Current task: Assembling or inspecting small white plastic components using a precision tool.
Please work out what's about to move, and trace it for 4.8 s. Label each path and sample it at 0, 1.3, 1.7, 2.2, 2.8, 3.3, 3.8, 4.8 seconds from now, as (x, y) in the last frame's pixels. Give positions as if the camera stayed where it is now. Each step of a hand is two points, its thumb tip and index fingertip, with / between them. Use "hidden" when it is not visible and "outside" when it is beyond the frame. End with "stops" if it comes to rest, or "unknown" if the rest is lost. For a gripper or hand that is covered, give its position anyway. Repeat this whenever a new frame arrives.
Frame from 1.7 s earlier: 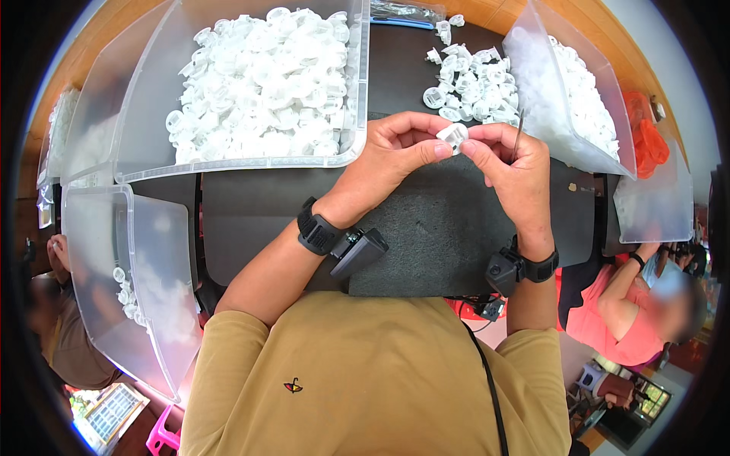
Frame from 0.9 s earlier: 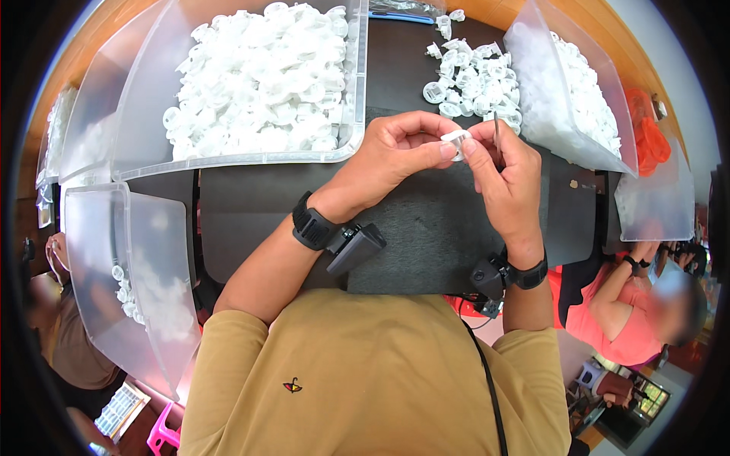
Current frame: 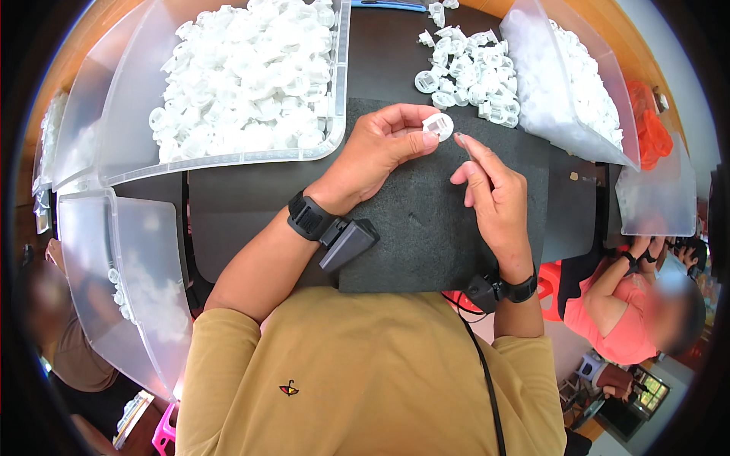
round white plastic component: (438, 127) (436, 126) (436, 129) (436, 133) (435, 121) (434, 121) (437, 124) (449, 145)
small precision screwdriver: (476, 157) (464, 154) (462, 151) (464, 148) (470, 142) (459, 145) (454, 155) (471, 133)
left hand: (434, 136)/(437, 115) (432, 141)/(434, 113) (435, 145)/(435, 119) (436, 150)/(437, 124) (434, 139)/(433, 110) (436, 142)/(433, 109) (436, 142)/(434, 110) (438, 137)/(441, 131)
right hand: (468, 165)/(460, 143) (464, 159)/(455, 137) (467, 161)/(458, 140) (481, 157)/(469, 143) (475, 155)/(466, 140) (467, 161)/(458, 141) (458, 164)/(449, 146) (449, 158)/(454, 137)

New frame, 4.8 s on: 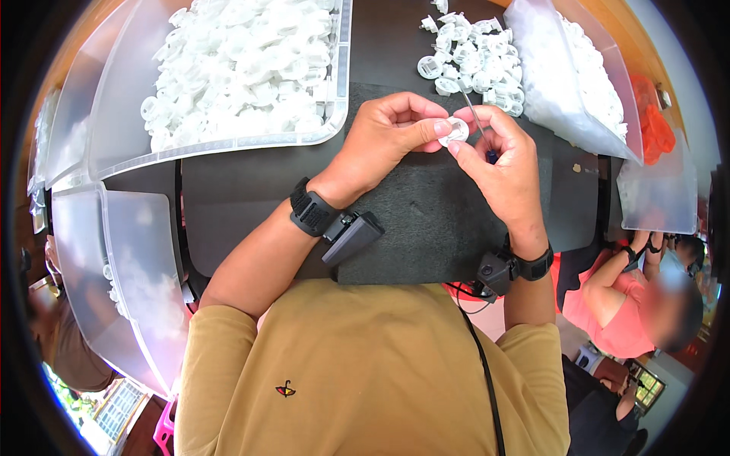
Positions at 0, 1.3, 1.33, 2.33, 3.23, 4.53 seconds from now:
round white plastic component: (454, 131) (461, 138) (460, 136) (445, 116) stops
small precision screwdriver: (477, 120) (484, 122) (482, 122) (487, 137) (482, 110) (463, 126)
left hand: (443, 122)/(445, 117) (453, 148)/(456, 137) (452, 148)/(456, 136) (442, 126)/(442, 101) (442, 129)/(443, 102) (435, 120)/(440, 98)
right hand: (454, 144)/(459, 123) (459, 135)/(458, 118) (459, 134)/(458, 117) (485, 148)/(473, 137) (465, 115)/(461, 115) (487, 157)/(469, 120)

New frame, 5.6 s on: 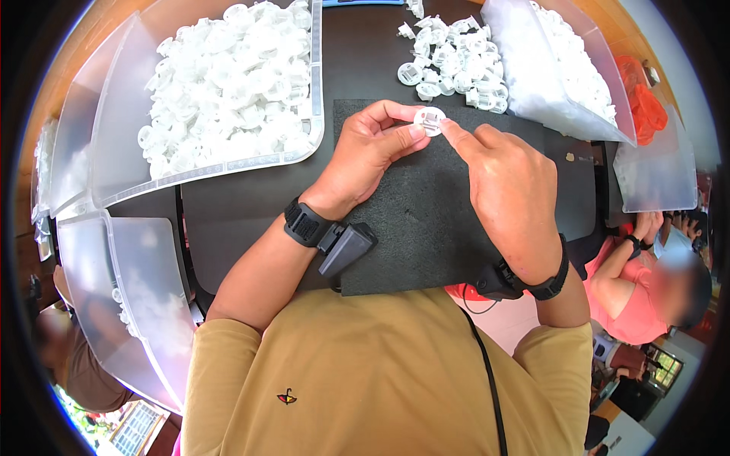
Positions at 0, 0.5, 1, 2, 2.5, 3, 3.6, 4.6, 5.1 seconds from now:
small precision screwdriver: (443, 129) (441, 126) (441, 123) (467, 117) (448, 94) (462, 93) (471, 102) (442, 134) (440, 132)
left hand: (418, 128)/(421, 115) (413, 125)/(417, 111) (413, 124)/(414, 110) (408, 115)/(414, 105) (422, 123)/(426, 103) (424, 131)/(426, 103) (431, 141)/(429, 101) (422, 135)/(425, 109) (419, 137)/(423, 113)
right hand: (474, 157)/(459, 129) (472, 154)/(457, 126) (475, 152)/(450, 119) (448, 122)/(446, 95) (440, 109)/(440, 97) (442, 115)/(438, 106) (450, 122)/(444, 115) (468, 159)/(454, 131) (464, 153)/(455, 130)

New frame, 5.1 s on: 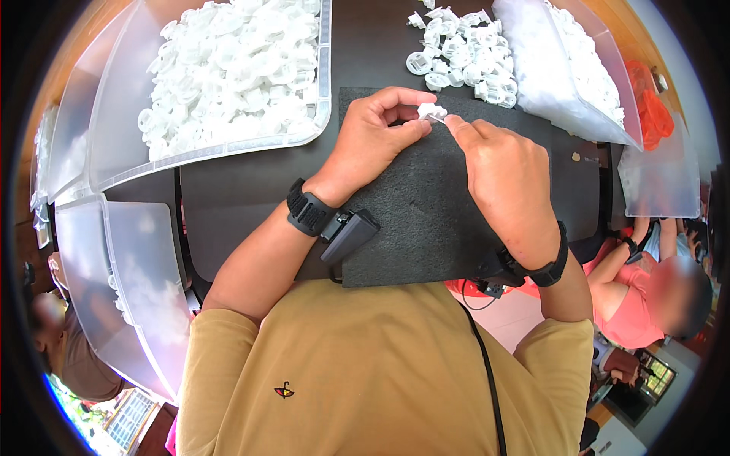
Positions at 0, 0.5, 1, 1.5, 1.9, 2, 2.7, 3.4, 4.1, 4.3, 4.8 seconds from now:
round white plastic component: (432, 113) (431, 111) (425, 101) (425, 101) (425, 102) (425, 102) (425, 107) (422, 103) (428, 99) (448, 128) hidden
small precision screwdriver: (447, 123) (448, 121) (460, 115) (450, 115) (448, 116) (448, 116) (448, 119) (443, 116) (478, 119) (455, 113) (432, 2)
left hand: (426, 127)/(431, 103) (423, 125)/(428, 99) (420, 110)/(425, 86) (422, 113)/(422, 87) (424, 113)/(423, 88) (424, 115)/(423, 88) (425, 118)/(423, 94) (422, 114)/(421, 90) (425, 113)/(428, 91) (446, 144)/(453, 117) (446, 146)/(451, 113)
right hand: (472, 145)/(463, 122) (475, 142)/(458, 122) (479, 143)/(467, 115) (473, 148)/(459, 114) (470, 147)/(456, 115) (474, 147)/(458, 114) (474, 153)/(462, 120) (475, 150)/(460, 115) (479, 142)/(479, 98) (457, 129)/(454, 104) (421, 22)/(422, 11)

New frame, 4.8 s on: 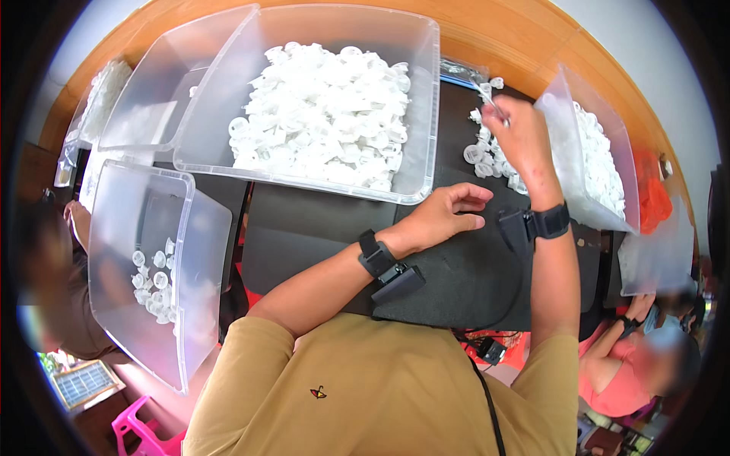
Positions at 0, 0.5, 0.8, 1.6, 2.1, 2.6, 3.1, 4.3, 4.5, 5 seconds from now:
small precision screwdriver: (494, 106) (503, 136) (501, 173) (506, 184) (508, 181) (504, 186) (505, 195) (495, 203) stops
round white plastic component: (473, 154) (485, 149) (484, 189) (485, 191) (486, 195) (483, 199) (482, 200) (480, 192) stops
left hand: (482, 224)/(490, 198) (468, 188)/(472, 171) (473, 194)/(473, 174) (478, 201)/(481, 182) (480, 207)/(483, 188) (479, 209)/(481, 194) (478, 202)/(481, 190) (475, 199)/(478, 184) stops
right hand: (483, 122)/(485, 112) (489, 150)/(492, 151) (493, 184)/(489, 187) (492, 193)/(489, 189) (492, 195)/(491, 192) (482, 196)/(491, 201) (491, 200)/(494, 185) (509, 226)/(499, 199) stops

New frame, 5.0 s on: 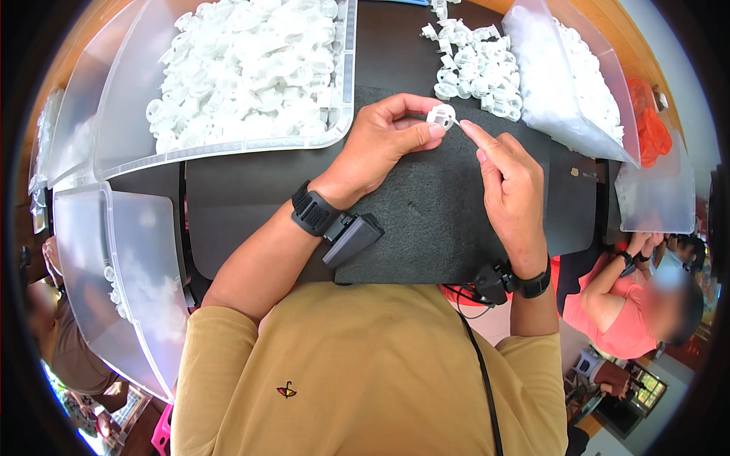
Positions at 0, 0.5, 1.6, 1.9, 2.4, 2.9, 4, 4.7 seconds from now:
small precision screwdriver: (464, 129) (463, 130) (464, 135) (477, 118) (474, 133) (454, 142) (450, 152) (477, 117)
left hand: (438, 128)/(439, 107) (439, 129)/(441, 107) (438, 138)/(442, 121) (447, 135)/(449, 117) (442, 134)/(439, 111) (438, 131)/(434, 106) (442, 134)/(442, 111) (444, 136)/(447, 109)
right hand: (486, 156)/(468, 126) (484, 156)/(466, 126) (493, 164)/(472, 129) (460, 135)/(457, 118) (461, 139)/(463, 122) (452, 144)/(452, 116) (461, 150)/(447, 127) (459, 129)/(452, 113)

